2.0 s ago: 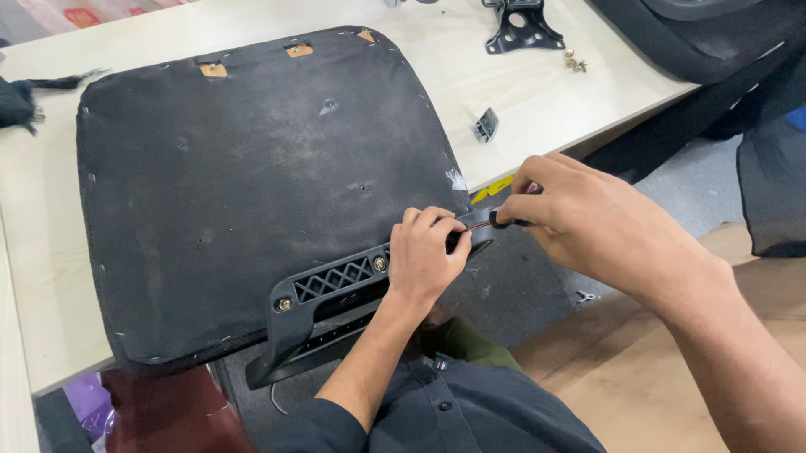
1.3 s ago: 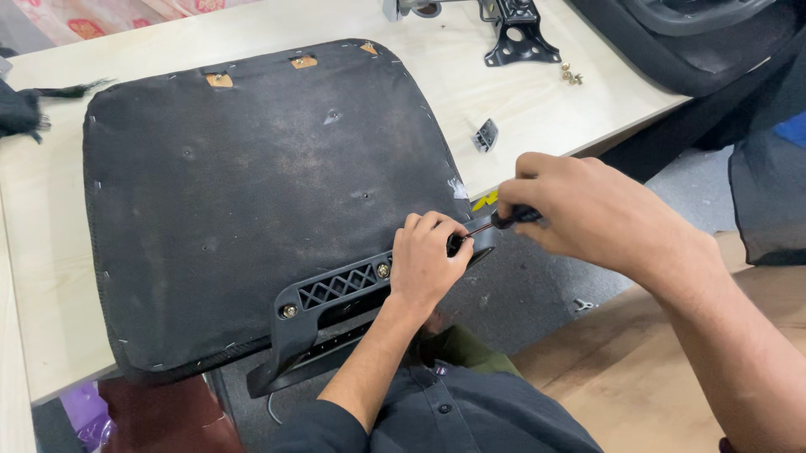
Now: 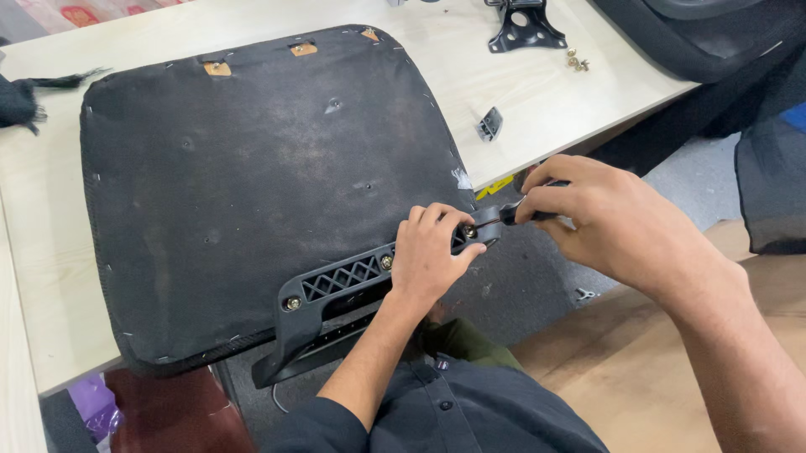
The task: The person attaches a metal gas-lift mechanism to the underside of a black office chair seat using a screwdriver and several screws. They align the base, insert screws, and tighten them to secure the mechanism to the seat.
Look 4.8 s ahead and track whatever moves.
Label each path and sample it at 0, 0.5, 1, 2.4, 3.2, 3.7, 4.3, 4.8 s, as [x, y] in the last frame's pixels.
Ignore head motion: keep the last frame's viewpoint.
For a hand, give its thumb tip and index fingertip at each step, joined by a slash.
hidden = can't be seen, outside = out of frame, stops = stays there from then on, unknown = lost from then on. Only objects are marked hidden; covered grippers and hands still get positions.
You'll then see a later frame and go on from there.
right hand: [538, 225]/[523, 215] [539, 229]/[528, 199] [527, 233]/[519, 191] [510, 227]/[527, 194] [492, 204]/[520, 187] [507, 224]/[507, 195] [507, 215]/[532, 184] [516, 241]/[525, 204]

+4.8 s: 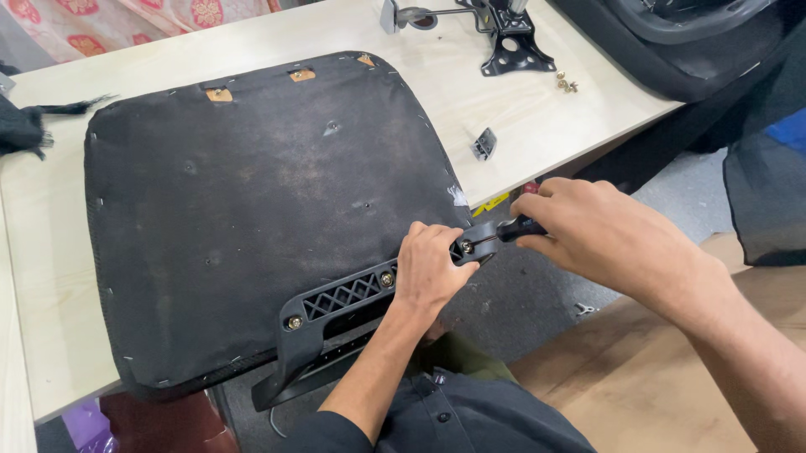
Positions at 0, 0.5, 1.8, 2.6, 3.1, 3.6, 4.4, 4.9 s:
black-handled screwdriver: [506, 230] [510, 236] [517, 234] [494, 223] [484, 192] [459, 205] [454, 226] [455, 236]
black chair seat with armrest: [275, 216] [275, 216] [275, 216] [275, 216] [275, 216] [304, 206] [302, 207] [297, 208]
left hand: [474, 266]/[459, 231] [472, 266]/[458, 235] [476, 268]/[454, 237] [448, 255]/[425, 253] [436, 237]/[422, 246] [413, 257]/[374, 263] [397, 257]/[345, 354] [399, 262]/[335, 353]
right hand: [516, 250]/[524, 214] [515, 239]/[530, 218] [528, 229]/[536, 217] [512, 243]/[513, 239] [495, 213]/[503, 205] [474, 218]/[474, 204] [471, 234]/[473, 224] [472, 244]/[473, 235]

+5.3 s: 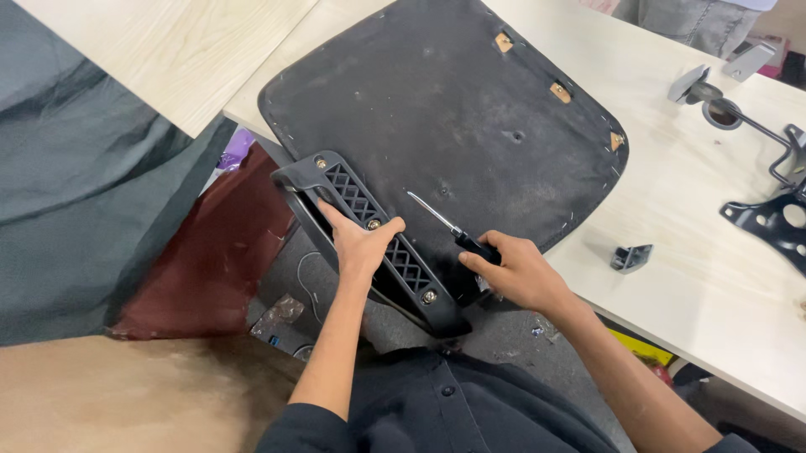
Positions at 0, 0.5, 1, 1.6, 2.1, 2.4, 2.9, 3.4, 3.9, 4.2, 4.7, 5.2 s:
black-handled screwdriver: [465, 240] [456, 245] [517, 239] outside outside outside outside outside outside outside [742, 85] [622, 82]
black chair seat with armrest: [443, 148] [448, 150] [431, 146] [659, 70] stops
gas-lift mechanism with wheeled base: [791, 201] [791, 201] [791, 201] [791, 201] [791, 201] [791, 201] outside [784, 132] [759, 127] [726, 116] [595, 99] [506, 110]
left hand: [400, 223]/[315, 201] [393, 226]/[314, 189] [433, 182]/[389, 148] [721, 244]/[719, 226] outside outside outside outside outside outside outside outside
right hand: [464, 256]/[476, 260] [453, 262]/[467, 262] [499, 250]/[513, 267] outside/[778, 317] outside outside outside outside outside outside [740, 103]/[740, 78] [624, 95]/[620, 78]

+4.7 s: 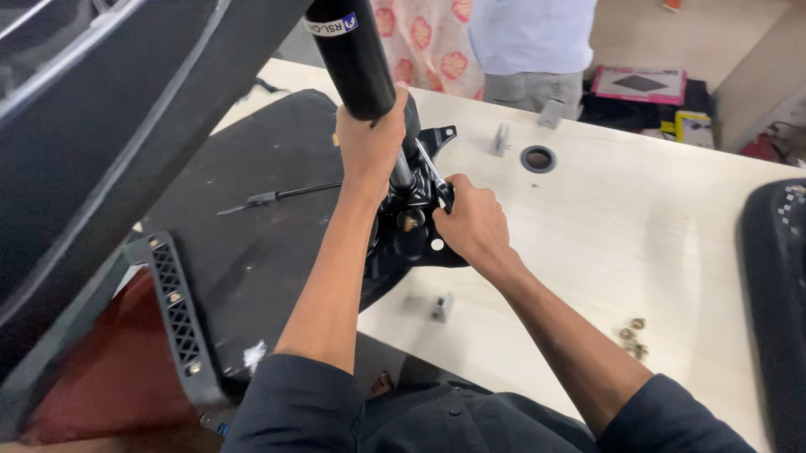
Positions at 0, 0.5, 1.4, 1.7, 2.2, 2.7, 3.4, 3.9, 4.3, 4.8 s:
black-handled screwdriver: [446, 193] [345, 198] [344, 179] [345, 171] [347, 159] [360, 168] [357, 162] [351, 170] [352, 172] [354, 165]
black chair seat with armrest: [271, 233] [271, 233] [271, 233] [271, 233] [271, 233] [271, 233] [291, 216] [290, 219] [291, 201] [291, 201]
gas-lift mechanism with wheeled base: [404, 186] [319, 204] [296, 173] [301, 167] [291, 155] [302, 171] [285, 154] [287, 158] [280, 162] [275, 161]
left hand: [405, 86]/[399, 113] [277, 116]/[279, 143] [279, 179]/[268, 176] [285, 218]/[269, 208] [270, 232]/[268, 230] [268, 234]/[267, 231] [161, 220]/[185, 227] [139, 230]/[151, 222] [245, 228]/[244, 224] [250, 237]/[248, 233]
right hand: [443, 211]/[448, 184] [346, 212]/[347, 193] [340, 192]/[344, 174] [334, 192]/[341, 178] [343, 176]/[350, 160] [346, 180]/[353, 167] [352, 178]/[360, 166] [342, 181]/[352, 166] [343, 184]/[351, 171] [348, 184]/[351, 165]

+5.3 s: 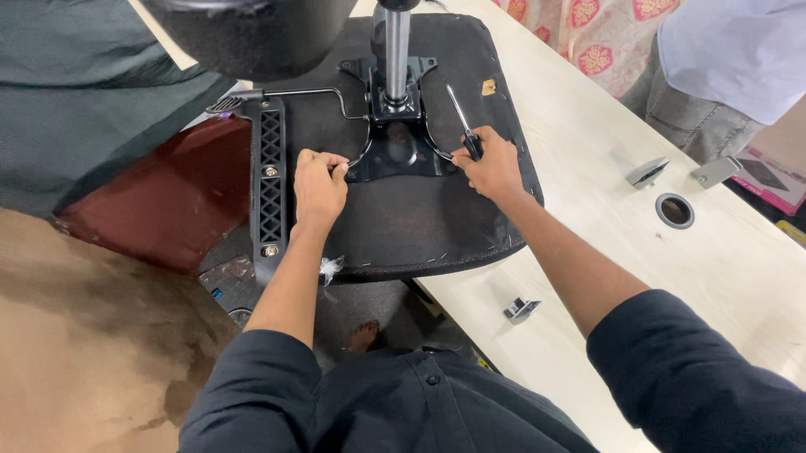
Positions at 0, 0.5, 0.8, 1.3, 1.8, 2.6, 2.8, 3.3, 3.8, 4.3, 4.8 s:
black-handled screwdriver: [472, 143] [470, 142] [471, 143] [468, 139] [468, 141] [548, 191] [641, 260] [761, 451] [736, 426] [721, 409] [657, 275]
small brass screw: hidden hidden hidden hidden hidden hidden hidden hidden hidden [697, 395] [618, 276]
left hand: [341, 167]/[342, 165] [341, 166]/[341, 164] [338, 167]/[338, 164] [339, 166]/[339, 163] [338, 167]/[338, 164] [453, 161]/[448, 137] [571, 208]/[576, 193] [688, 399]/[707, 385] [687, 400]/[693, 397] [641, 345]/[633, 339] [592, 248]/[585, 265]
right hand: [457, 159]/[469, 143] [451, 156]/[464, 134] [451, 160]/[464, 141] [452, 156]/[465, 138] [452, 156]/[465, 139] [525, 197]/[537, 185] [616, 251]/[624, 244] [735, 439]/[735, 437] [711, 410]/[704, 426] [696, 403]/[697, 417] [625, 276]/[627, 277]

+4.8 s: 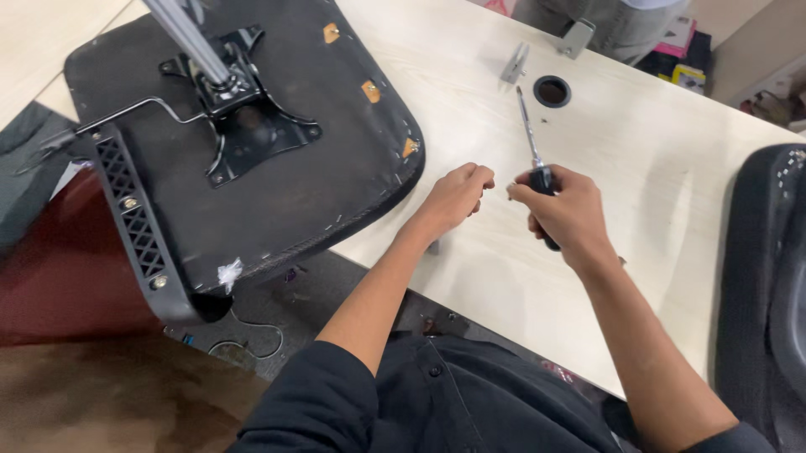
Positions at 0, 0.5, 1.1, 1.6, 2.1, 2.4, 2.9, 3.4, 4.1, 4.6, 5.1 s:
black-handled screwdriver: [542, 179] [384, 128] [348, 101] [333, 97] [330, 106] [330, 106] [333, 109] [333, 108] [262, 148] [236, 154] [237, 143]
small brass screw: [510, 193] [359, 144] [329, 124] [322, 119] [322, 120] [319, 118] [319, 121] [320, 121] [311, 116] stops
small brass screw: hidden hidden hidden hidden hidden hidden hidden [292, 131] [246, 160] [216, 166] [214, 154]
left hand: [485, 174]/[488, 192] [353, 130]/[363, 140] [301, 121]/[308, 123] [299, 122]/[305, 118] [299, 122]/[305, 118] [300, 122]/[306, 118] [299, 122]/[306, 121] [301, 128]/[294, 124] [239, 161]/[250, 155] [212, 160]/[224, 155] [205, 159]/[206, 154]
right hand: [515, 190]/[519, 190] [354, 138]/[366, 142] [331, 117]/[335, 122] [320, 118]/[328, 120] [324, 119]/[333, 113] [318, 118]/[326, 108] [320, 124]/[333, 112] [317, 124]/[324, 112] [245, 165]/[254, 162] [210, 165]/[225, 170] [220, 149]/[234, 164]

